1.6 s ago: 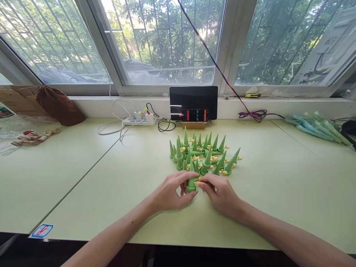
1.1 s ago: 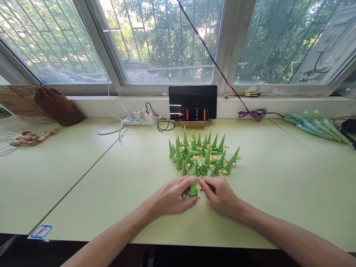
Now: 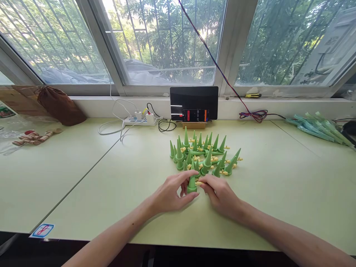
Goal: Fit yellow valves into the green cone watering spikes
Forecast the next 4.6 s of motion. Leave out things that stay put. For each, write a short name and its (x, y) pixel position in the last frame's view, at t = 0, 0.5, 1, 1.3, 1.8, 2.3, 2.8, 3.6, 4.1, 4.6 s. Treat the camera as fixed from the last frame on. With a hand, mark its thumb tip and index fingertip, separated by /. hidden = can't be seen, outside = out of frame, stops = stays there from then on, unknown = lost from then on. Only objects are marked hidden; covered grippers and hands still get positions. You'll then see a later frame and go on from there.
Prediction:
green cone watering spike: (192, 182) (193, 183) (190, 175) (191, 178) (193, 185) (195, 185) (192, 180) (194, 182) (191, 176) (194, 185)
left hand: (195, 193)/(198, 174) (195, 192)/(200, 175) (196, 185)/(196, 167) (196, 189)/(197, 169) (196, 195)/(200, 177) (197, 195)/(203, 179) (197, 191)/(198, 171) (197, 191)/(201, 179) (198, 187)/(198, 171) (198, 196)/(201, 179)
right hand: (202, 182)/(199, 188) (202, 180)/(207, 193) (203, 182)/(198, 178) (202, 183)/(199, 183) (204, 182)/(206, 193) (204, 179)/(204, 190) (202, 182)/(198, 181) (200, 180)/(206, 194) (201, 184)/(198, 181) (203, 182)/(206, 193)

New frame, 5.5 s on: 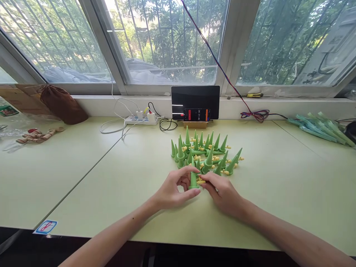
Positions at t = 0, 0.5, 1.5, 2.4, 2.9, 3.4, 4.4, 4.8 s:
left hand: (200, 190)/(200, 173) (199, 193)/(204, 180) (199, 189)/(200, 174) (201, 192)/(202, 172) (201, 190)/(200, 170) (199, 190)/(201, 174) (202, 198)/(204, 179) (201, 194)/(202, 176)
right hand: (203, 182)/(198, 182) (203, 180)/(206, 194) (203, 183)/(204, 187) (204, 178)/(203, 183) (204, 181)/(200, 183) (202, 179)/(208, 193) (204, 181)/(210, 194) (203, 179)/(207, 190)

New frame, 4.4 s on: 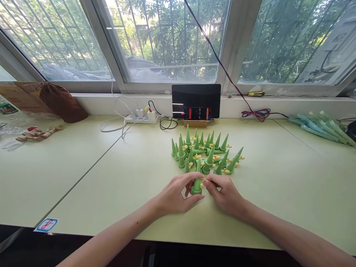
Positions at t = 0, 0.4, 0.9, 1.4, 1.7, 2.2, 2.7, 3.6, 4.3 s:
left hand: (202, 196)/(204, 178) (201, 192)/(203, 174) (203, 191)/(202, 173) (201, 194)/(203, 175) (202, 194)/(202, 175) (200, 203)/(201, 187) (201, 197)/(199, 193) (188, 170)/(181, 182) (190, 174)/(181, 184)
right hand: (205, 180)/(211, 193) (204, 178)/(207, 189) (203, 182)/(205, 190) (203, 183)/(208, 192) (203, 182)/(207, 191) (208, 172)/(211, 185) (207, 172)/(211, 187) (205, 175)/(204, 178) (205, 179)/(200, 182)

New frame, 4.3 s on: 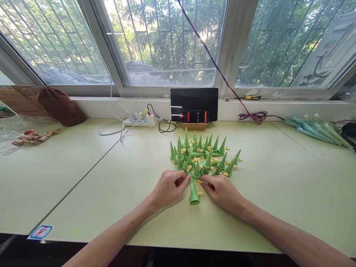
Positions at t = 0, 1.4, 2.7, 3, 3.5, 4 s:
green cone watering spike: (194, 193) (194, 193) (195, 196) (198, 195) (193, 185) (194, 183)
small yellow valve pin: (200, 181) (198, 183) (205, 176) (206, 175) (206, 182) (203, 181)
left hand: (188, 177)/(180, 188) (193, 182)/(193, 188) (201, 207)/(199, 196) (200, 209)/(201, 189) (194, 193)/(197, 177) (195, 192)/(199, 175)
right hand: (203, 182)/(199, 185) (200, 185)/(198, 185) (207, 177)/(205, 178) (210, 177)/(206, 176) (214, 181)/(211, 186) (208, 182)/(205, 185)

